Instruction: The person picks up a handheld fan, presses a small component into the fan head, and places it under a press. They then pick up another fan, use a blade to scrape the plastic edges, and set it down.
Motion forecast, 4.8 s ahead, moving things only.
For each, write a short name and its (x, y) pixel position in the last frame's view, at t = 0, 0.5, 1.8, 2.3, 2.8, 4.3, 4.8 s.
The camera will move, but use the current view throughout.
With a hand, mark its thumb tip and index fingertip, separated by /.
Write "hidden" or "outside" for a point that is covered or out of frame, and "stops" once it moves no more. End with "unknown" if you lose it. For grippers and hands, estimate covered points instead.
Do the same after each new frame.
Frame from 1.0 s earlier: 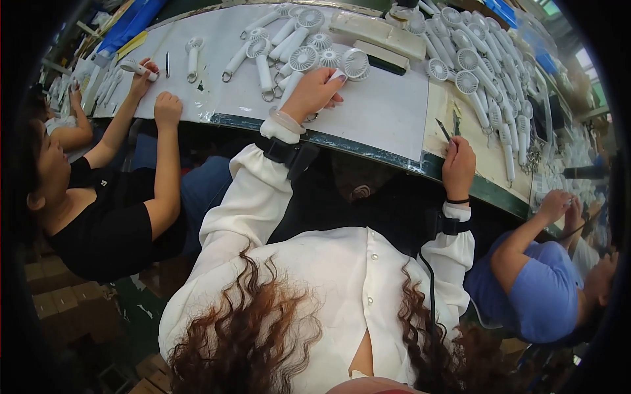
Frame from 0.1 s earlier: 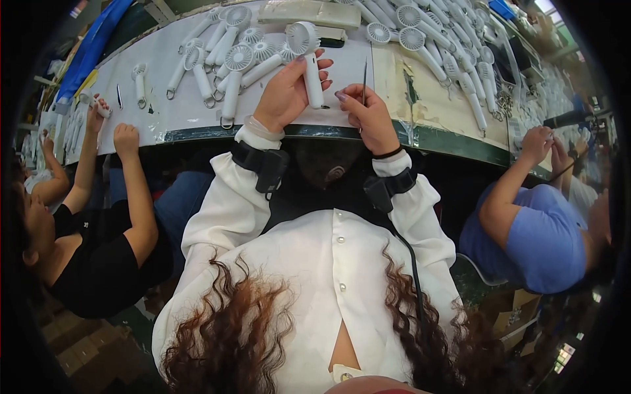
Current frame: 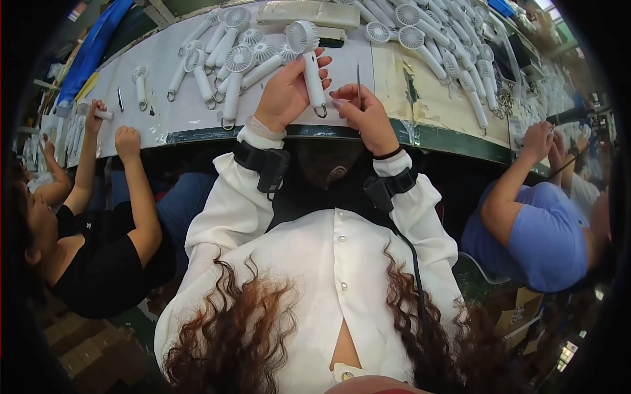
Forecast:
white handheld fan: (310, 65) (309, 59) (311, 69) (309, 80) (301, 95) (291, 122) (279, 116)
thin metal scraping blade: (359, 88) (344, 77) hidden (362, 72) (362, 77) (336, 86) (321, 97)
left hand: (300, 58)/(320, 50) (309, 62)/(317, 50) (318, 80)/(316, 70) (316, 98)/(311, 77) (318, 105)/(317, 89) (302, 122)/(292, 99) (285, 116)/(283, 95)
right hand: (336, 98)/(339, 93) (340, 83)/(336, 79) unknown

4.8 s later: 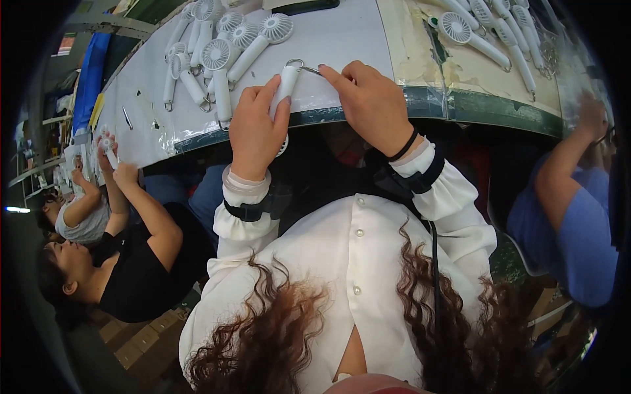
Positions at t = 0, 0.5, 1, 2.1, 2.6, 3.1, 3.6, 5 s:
white handheld fan: (279, 103) (279, 104) hidden (282, 105) (280, 105) (281, 104) (305, 122) (311, 34)
thin metal scraping blade: (320, 73) (319, 76) (318, 78) (320, 77) (320, 79) (324, 74) (336, 59) (386, 31)
right hand: (348, 88)/(325, 70) (345, 95)/(321, 75) (347, 96)/(321, 76) (348, 94)/(323, 76) (348, 98)/(321, 79) (352, 92)/(329, 74) (325, 83)/(321, 66) (361, 39)/(353, 38)

